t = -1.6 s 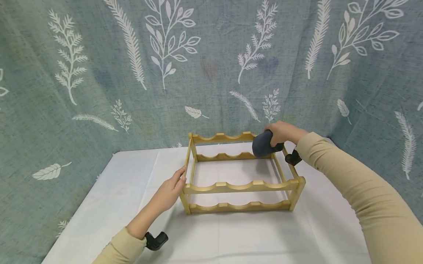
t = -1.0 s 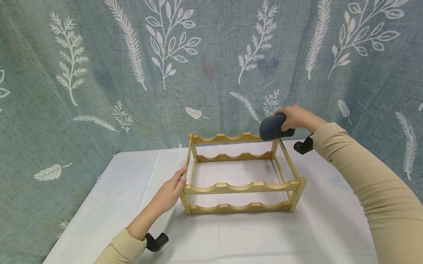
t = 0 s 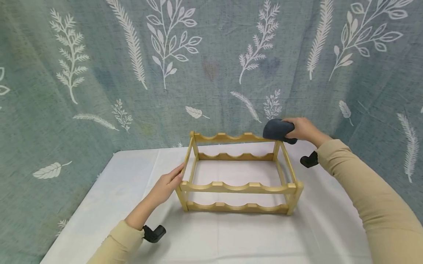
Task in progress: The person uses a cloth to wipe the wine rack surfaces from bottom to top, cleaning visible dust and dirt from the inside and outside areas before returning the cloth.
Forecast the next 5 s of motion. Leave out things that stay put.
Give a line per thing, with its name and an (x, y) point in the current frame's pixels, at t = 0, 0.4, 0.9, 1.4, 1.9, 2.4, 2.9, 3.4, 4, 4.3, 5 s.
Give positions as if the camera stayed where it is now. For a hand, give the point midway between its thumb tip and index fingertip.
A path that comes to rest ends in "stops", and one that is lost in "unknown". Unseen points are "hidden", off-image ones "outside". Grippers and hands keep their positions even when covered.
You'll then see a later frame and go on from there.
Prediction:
wooden wine rack: (239, 175) (235, 178) (231, 176) (231, 177) (230, 178) (232, 178) (237, 175) (238, 171) (235, 169) stops
folded dark blue cloth: (278, 131) (288, 141) (292, 151) (290, 159) (280, 147) (284, 157) (285, 171) (277, 175) (271, 174) (271, 172) (224, 231)
left hand: (176, 168) (174, 161) (172, 147) (174, 148) (189, 171) (190, 169) (195, 156) (197, 149) (195, 153) (201, 178) (200, 173)
right hand: (275, 129) (283, 139) (287, 150) (286, 155) (277, 146) (279, 156) (281, 167) (273, 171) (268, 170) (268, 170) (220, 225)

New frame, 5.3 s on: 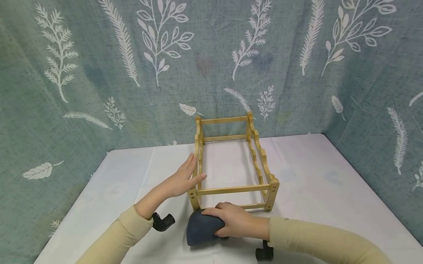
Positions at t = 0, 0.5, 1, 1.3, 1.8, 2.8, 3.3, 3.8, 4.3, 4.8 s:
folded dark blue cloth: (204, 228) (234, 224) (272, 221) (280, 214) (288, 204) (242, 227) (216, 224) (277, 219) (288, 203) (278, 203)
right hand: (201, 223) (230, 219) (268, 218) (275, 210) (283, 202) (236, 223) (214, 220) (271, 215) (283, 200) (275, 200)

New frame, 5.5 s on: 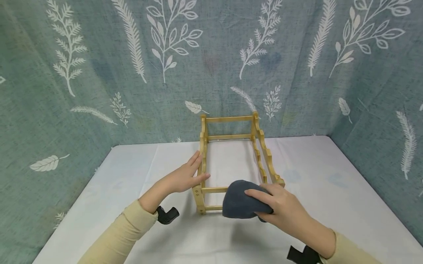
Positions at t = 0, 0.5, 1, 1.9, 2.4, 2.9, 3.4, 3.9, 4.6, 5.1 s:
folded dark blue cloth: (244, 200) (212, 205) (276, 201) (204, 205) (198, 208) (200, 225) (198, 214) (202, 215) (270, 200) (298, 180)
right hand: (242, 202) (212, 206) (272, 202) (204, 205) (197, 213) (197, 219) (196, 209) (201, 209) (266, 195) (295, 175)

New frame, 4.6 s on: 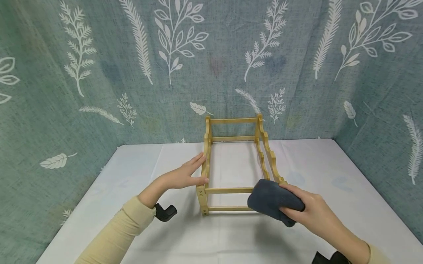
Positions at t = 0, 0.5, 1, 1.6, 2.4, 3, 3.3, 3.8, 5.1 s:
wooden wine rack: (239, 165) (240, 166) (243, 173) (245, 177) stops
folded dark blue cloth: (274, 201) (302, 181) (273, 131) (232, 144) (238, 147) (246, 147) (245, 147) (220, 148) (219, 148)
left hand: (200, 166) (202, 168) (204, 175) (205, 174) (208, 173) stops
right hand: (269, 196) (300, 176) (271, 128) (226, 139) (234, 143) (246, 143) (243, 143) (217, 144) (215, 144)

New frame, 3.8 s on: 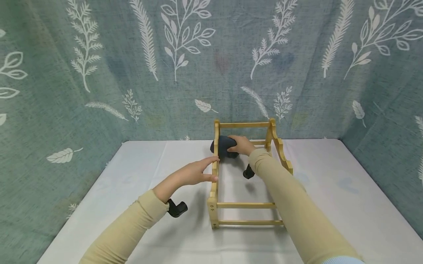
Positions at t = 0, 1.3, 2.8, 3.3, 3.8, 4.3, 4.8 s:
folded dark blue cloth: (225, 147) (224, 146) (230, 133) (235, 131) (258, 129) (230, 132) (248, 127)
right hand: (222, 143) (220, 142) (227, 129) (233, 126) (253, 122) (228, 125) (245, 121)

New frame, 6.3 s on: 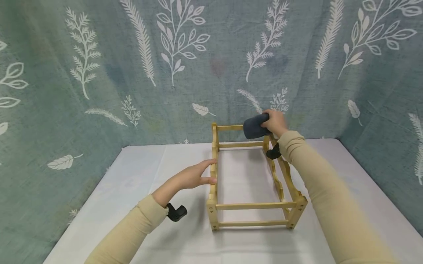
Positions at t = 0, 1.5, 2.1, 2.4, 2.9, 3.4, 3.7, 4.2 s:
wooden wine rack: (249, 176) (249, 176) (249, 176) (249, 177) (241, 176) stops
folded dark blue cloth: (256, 126) (275, 137) (277, 138) (281, 142) (288, 152) (287, 152) (297, 124) (294, 131)
left hand: (210, 170) (210, 169) (210, 180) (205, 177) (195, 163) (186, 155) (214, 178) (237, 209)
right hand: (252, 119) (273, 131) (274, 134) (277, 138) (283, 148) (285, 144) (294, 122) (292, 128)

